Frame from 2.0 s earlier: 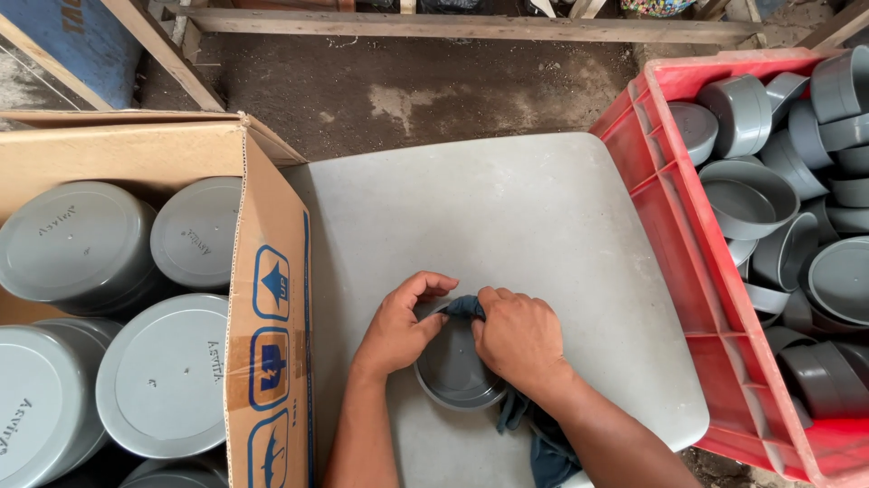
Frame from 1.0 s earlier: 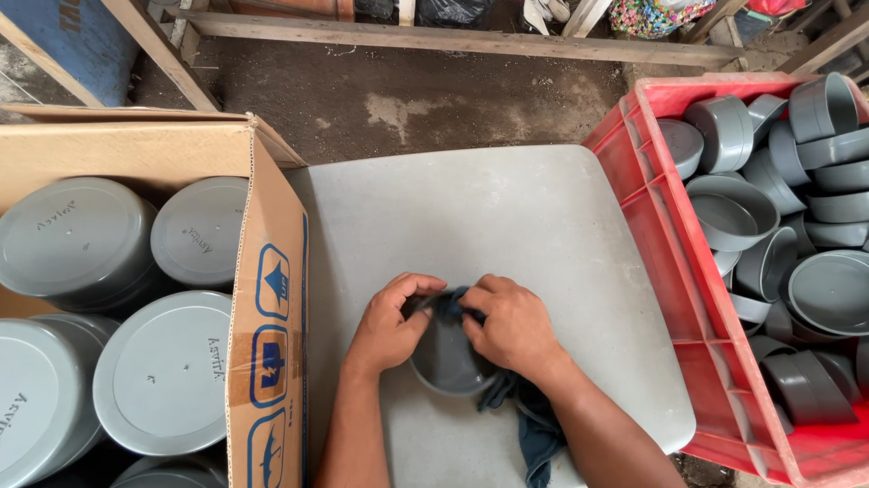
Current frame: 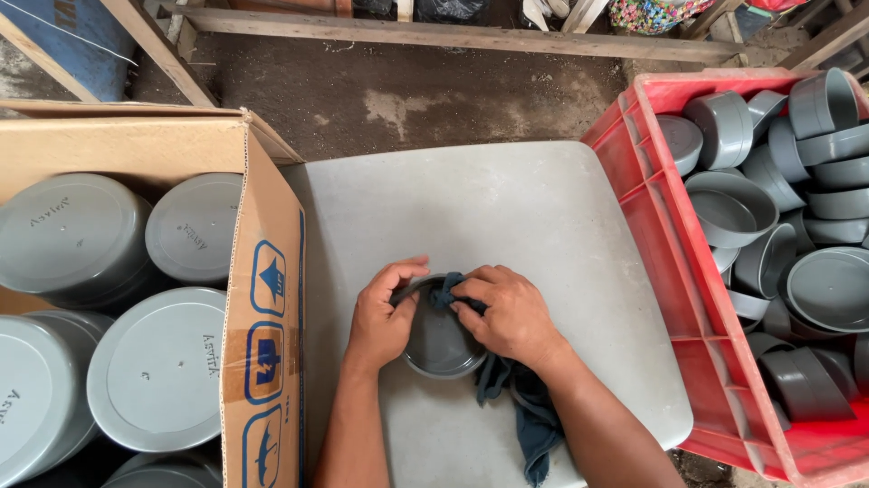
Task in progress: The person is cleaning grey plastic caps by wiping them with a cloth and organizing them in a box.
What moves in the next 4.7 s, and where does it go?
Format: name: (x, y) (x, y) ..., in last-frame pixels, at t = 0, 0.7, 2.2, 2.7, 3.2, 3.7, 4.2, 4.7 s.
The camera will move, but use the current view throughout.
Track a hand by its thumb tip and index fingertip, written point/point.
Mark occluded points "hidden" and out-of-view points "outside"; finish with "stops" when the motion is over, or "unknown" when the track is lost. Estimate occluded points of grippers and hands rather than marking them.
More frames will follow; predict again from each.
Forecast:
grey plastic cap: (443, 328) (447, 343) (449, 337) (430, 369) (417, 412) (424, 402) (430, 415) (434, 421)
dark blue cloth: (520, 390) (523, 395) (519, 400) (457, 382) (495, 425) (506, 417) (518, 436) (526, 432)
left hand: (416, 293)/(431, 271) (431, 308)/(431, 274) (421, 302)/(440, 287) (388, 364)/(394, 334) (373, 411)/(380, 387) (376, 411)/(387, 378) (383, 411)/(391, 383) outside/(400, 394)
right hand: (459, 306)/(456, 299) (456, 312)/(450, 306) (466, 307)/(475, 270) (412, 419)/(417, 365) (408, 460)/(395, 436) (400, 432)/(415, 373) (413, 440)/(400, 406) (436, 411)/(437, 369)

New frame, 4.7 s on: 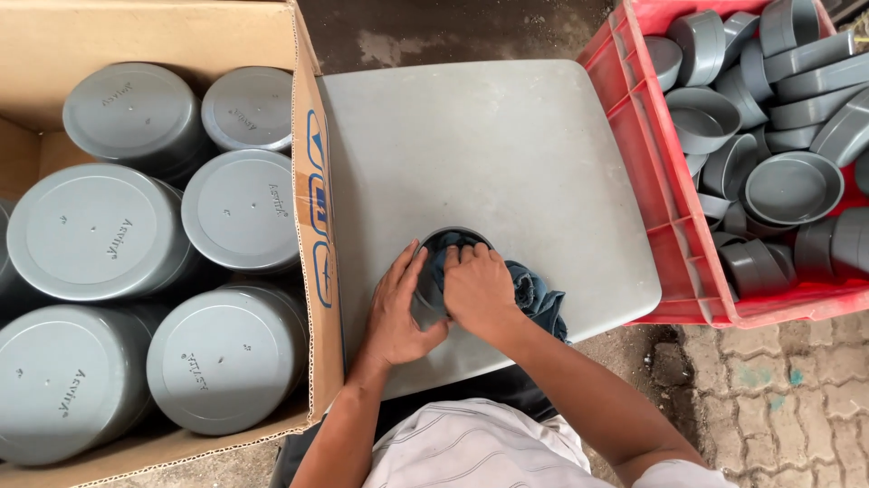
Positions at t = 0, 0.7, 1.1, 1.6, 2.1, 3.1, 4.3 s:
grey plastic cap: (454, 271) (442, 278) (434, 275) (435, 271) (428, 270) (433, 280) (430, 284)
dark blue cloth: (525, 291) (513, 297) (510, 291) (508, 296) (506, 292) (504, 300) (490, 279)
right hand: (451, 279)/(450, 248) (420, 292)/(416, 269) (422, 281)/(419, 256) (421, 289)/(437, 252) (416, 285)/(422, 250) (426, 294)/(441, 263) (425, 305)/(433, 318)

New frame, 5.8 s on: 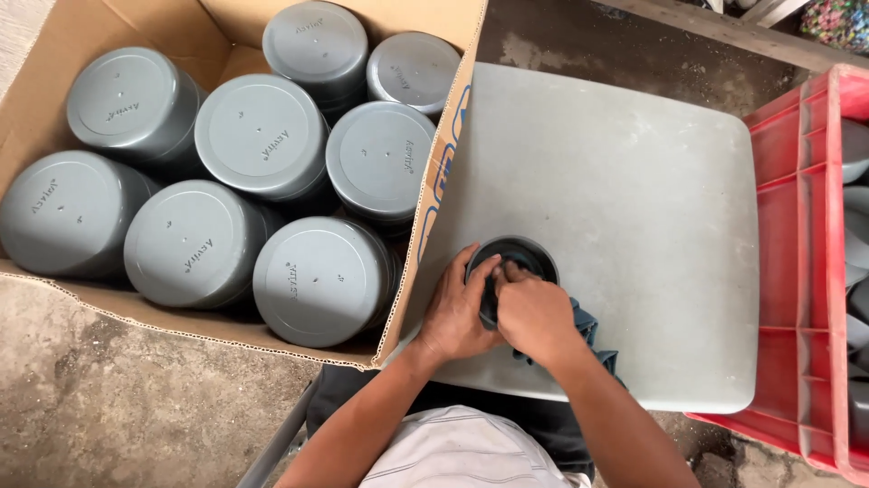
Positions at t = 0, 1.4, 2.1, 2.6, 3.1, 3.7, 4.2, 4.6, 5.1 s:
grey plastic cap: (512, 282) (513, 279) (508, 282) (511, 286) (492, 271) (514, 267) (534, 262) (493, 267) (338, 185)
dark blue cloth: (576, 328) (570, 337) (545, 352) (523, 364) (567, 326) (563, 305) stops
left hand: (510, 332)/(497, 258) (512, 329)/(499, 254) (516, 335)/(500, 253) (510, 333)/(492, 249) (519, 327)/(454, 237) (497, 271)/(454, 239) (527, 359)/(460, 262) (475, 360)/(368, 259) (318, 289)/(169, 133)
right hand: (496, 298)/(489, 278) (506, 291)/(516, 264) (496, 300)/(483, 305) (493, 307)/(498, 302) (587, 288)/(579, 266) (539, 299)/(543, 222) (560, 259)/(574, 206) (521, 267)/(532, 199) (336, 280)/(345, 107)

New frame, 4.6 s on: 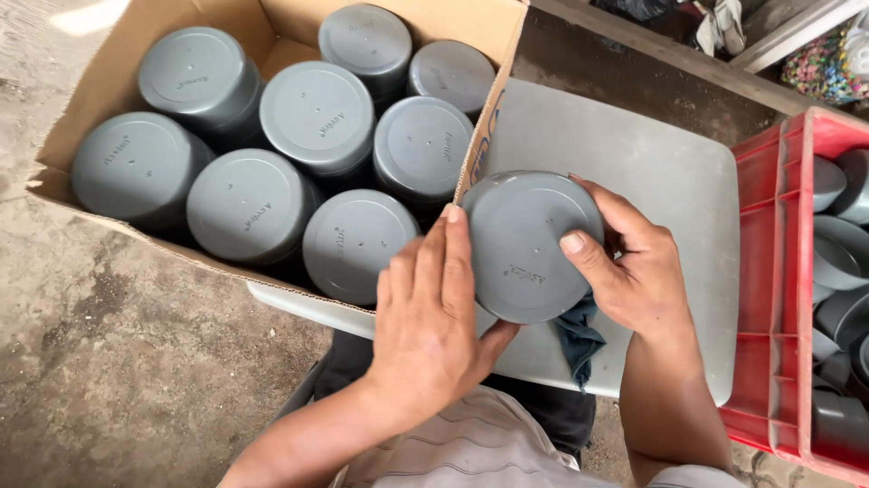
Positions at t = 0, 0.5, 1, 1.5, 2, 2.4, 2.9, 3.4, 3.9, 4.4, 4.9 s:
grey plastic cap: (530, 245) (409, 161) (429, 49) (449, 49) (455, 63) (457, 57) (458, 56) (459, 56) (459, 56) (459, 56) hidden
left hand: (519, 317)/(451, 216) (399, 242)/(305, 98) (412, 88)/outside (433, 76)/(428, 10) (441, 76)/(438, 32) (428, 52)/(435, 28) (442, 81)/(443, 59) (445, 61)/(457, 22) (554, 83)/(572, 39) (761, 237)/(797, 179) (861, 317)/outside
right hand: (568, 236)/(574, 185) (427, 229)/(440, 92) (439, 100)/outside (457, 86)/outside (466, 101)/(462, 16) (462, 47)/(460, 32) (461, 44)/(454, 38) (470, 39)/(460, 23) (596, 71)/(604, 41) (798, 228)/(832, 188) outside

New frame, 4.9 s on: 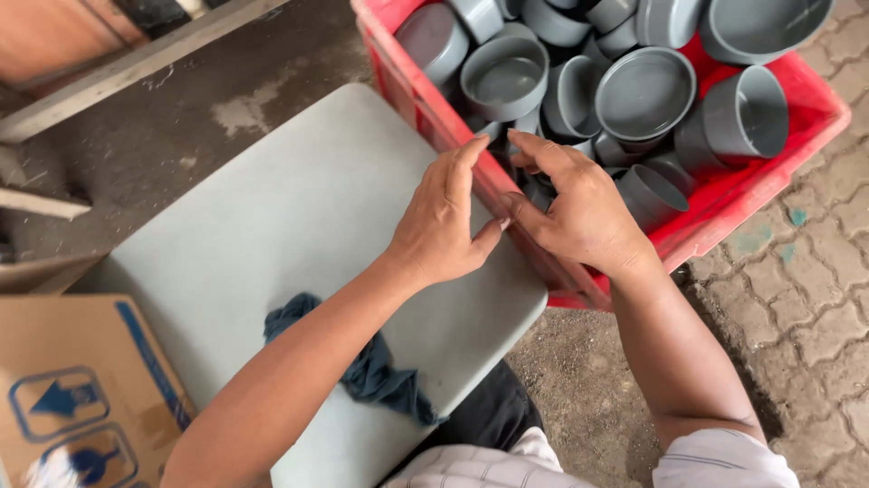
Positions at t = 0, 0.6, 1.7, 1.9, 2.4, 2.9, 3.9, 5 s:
dark blue cloth: (353, 362) (353, 362) (353, 362) (353, 362) (353, 362) (353, 362) (339, 400) (369, 375)
grey plastic cap: (505, 77) (510, 83) (533, 106) (537, 102) (495, 134) (342, 341) (328, 401) (335, 408)
left hand: (498, 219)/(486, 134) (525, 110)/(520, 80) (524, 87)/outside (527, 133)/(530, 17) (503, 196)/(481, 89) (349, 438)/(260, 400) outside/(249, 457) (326, 483)/(263, 460)
right hand: (511, 200)/(513, 136) (543, 95)/(538, 54) (568, 49)/(575, 22) (572, 47)/(585, 1) (520, 144)/(511, 67) (361, 431)/(290, 340) (302, 474)/(299, 460) (328, 399)/(325, 392)

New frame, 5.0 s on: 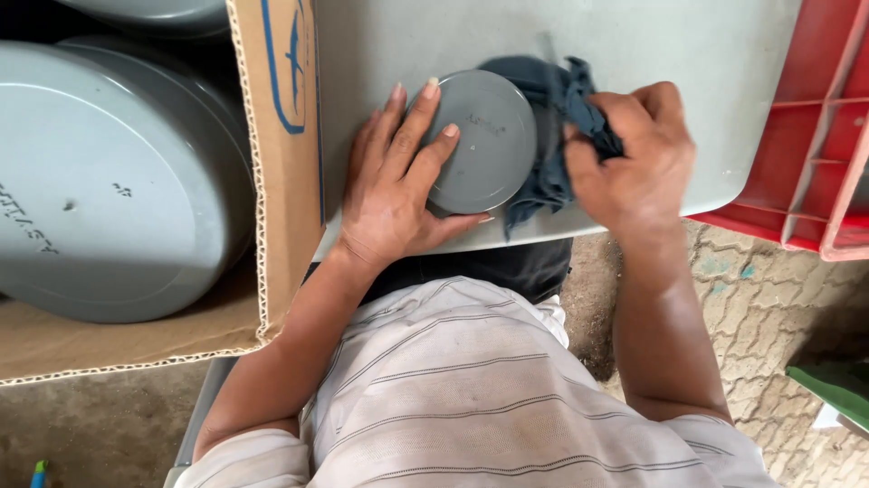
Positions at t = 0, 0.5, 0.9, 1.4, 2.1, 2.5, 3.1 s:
dark blue cloth: (554, 136) (516, 114) (519, 146) (514, 144) (514, 159) (542, 142) (531, 162)
grey plastic cap: (470, 142) (461, 141) (473, 142) (472, 139) (466, 128) (483, 139) (483, 160)
left hand: (496, 211)/(451, 132) (471, 209)/(457, 123) (476, 212)/(463, 126) (486, 205)/(463, 123) (490, 199)/(447, 114) (474, 210)/(476, 148) (474, 221)/(476, 187)
right hand: (587, 122)/(591, 111) (488, 153)/(510, 107) (505, 157)/(540, 130) (461, 209)/(526, 93) (502, 156)/(524, 131) (529, 118)/(540, 96) (522, 148)/(527, 133)

